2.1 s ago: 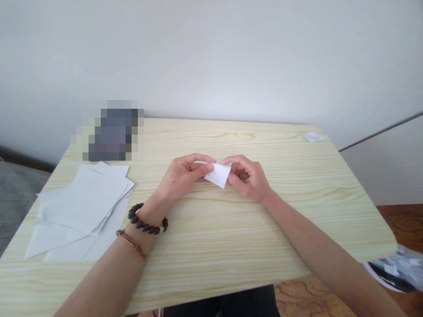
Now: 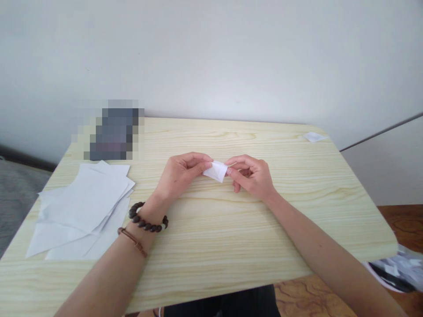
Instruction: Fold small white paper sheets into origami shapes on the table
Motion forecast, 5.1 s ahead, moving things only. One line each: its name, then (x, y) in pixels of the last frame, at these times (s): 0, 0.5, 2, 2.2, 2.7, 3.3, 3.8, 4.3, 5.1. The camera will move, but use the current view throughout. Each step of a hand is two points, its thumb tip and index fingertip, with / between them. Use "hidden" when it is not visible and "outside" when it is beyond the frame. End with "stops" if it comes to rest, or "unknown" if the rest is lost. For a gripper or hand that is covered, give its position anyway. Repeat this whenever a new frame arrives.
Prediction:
folded white origami paper: (217, 171) (216, 168) (219, 170) (219, 172) (219, 171) (219, 173) (219, 173) (220, 176) (218, 179)
left hand: (215, 164)/(212, 163) (214, 163)/(213, 160) (216, 166)/(216, 164) (217, 167)/(215, 167) (219, 165)/(215, 166) (218, 166)/(219, 168) (219, 166)/(217, 165) (221, 171)/(222, 173) (219, 172)/(220, 175)
right hand: (227, 172)/(225, 167) (226, 169)/(224, 167) (226, 169)/(223, 166) (224, 171)/(222, 167) (225, 167)/(223, 167) (222, 170)/(220, 168) (223, 169)/(222, 173) (224, 170)/(223, 176) (222, 177)/(225, 182)

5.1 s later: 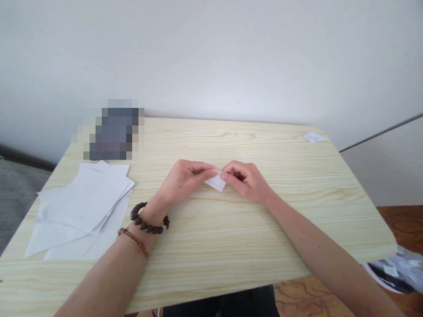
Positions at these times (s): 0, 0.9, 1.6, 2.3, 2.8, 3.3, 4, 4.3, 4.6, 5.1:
folded white origami paper: (217, 180) (214, 173) (215, 174) (213, 173) (213, 172) (214, 172) (213, 182) (215, 183) (216, 184) (220, 185)
left hand: (219, 172)/(220, 175) (221, 174)/(221, 178) (218, 171)/(220, 175) (222, 180)/(221, 166) (220, 180)/(218, 183) (221, 175)/(220, 182) (222, 183)/(217, 193) (223, 186)/(217, 196) (224, 187)/(217, 195) (219, 177)/(214, 191)

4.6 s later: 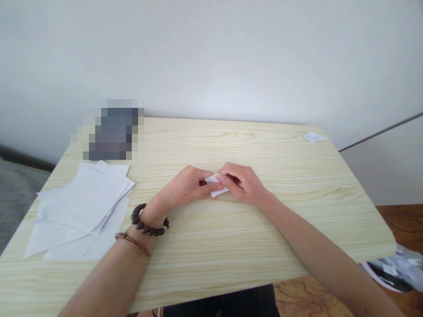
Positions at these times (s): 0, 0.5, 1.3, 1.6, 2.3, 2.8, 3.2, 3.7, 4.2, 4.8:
left hand: (224, 187)/(217, 195) (219, 177)/(214, 191) (211, 189)/(212, 176) (210, 180)/(211, 177) (212, 177)/(209, 180) (210, 173)/(203, 177) (209, 173)/(203, 174) (209, 173)/(216, 168) (210, 174)/(216, 168) (209, 174)/(214, 165)
right hand: (220, 179)/(220, 184) (221, 176)/(226, 183) (222, 185)/(218, 178) (223, 180)/(218, 180) (221, 172)/(222, 177) (219, 171)/(224, 177) (219, 171)/(224, 176) (220, 175)/(224, 173) (229, 177)/(214, 182) (234, 174)/(219, 178)

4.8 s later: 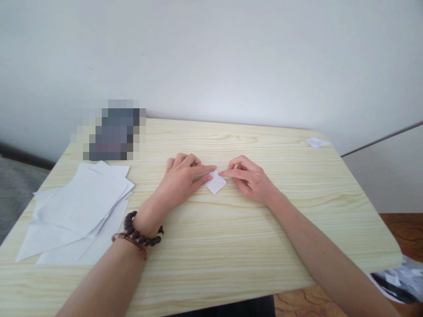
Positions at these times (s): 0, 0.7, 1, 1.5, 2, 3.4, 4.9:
left hand: (210, 177)/(215, 168) (210, 175)/(213, 167) (210, 178)/(213, 169) (216, 175)/(217, 173) (220, 176)/(221, 176) (216, 175)/(219, 173) (206, 178)/(211, 179)
right hand: (236, 177)/(221, 181) (236, 179)/(223, 183) (230, 182)/(219, 183) (222, 180)/(224, 185) (226, 177)/(231, 186) (227, 174)/(223, 165) (224, 182)/(217, 176)

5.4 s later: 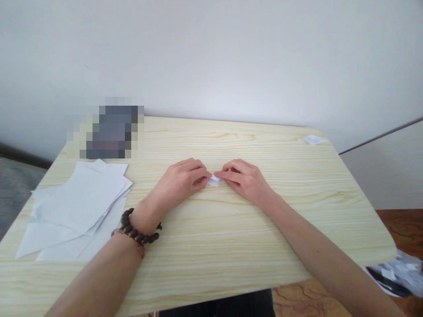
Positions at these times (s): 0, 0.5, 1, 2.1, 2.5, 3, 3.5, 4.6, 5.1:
folded white origami paper: (213, 180) (212, 180) (214, 179) (215, 172) (214, 174) (216, 175) (215, 174) (215, 169) (213, 168)
left hand: (207, 177)/(211, 179) (203, 181)/(210, 180) (213, 179)/(207, 176) (212, 171)/(212, 173) (216, 177)/(217, 174) (216, 176)/(221, 177) (218, 179)/(215, 177) (217, 175)/(216, 169) (217, 170)/(216, 171)

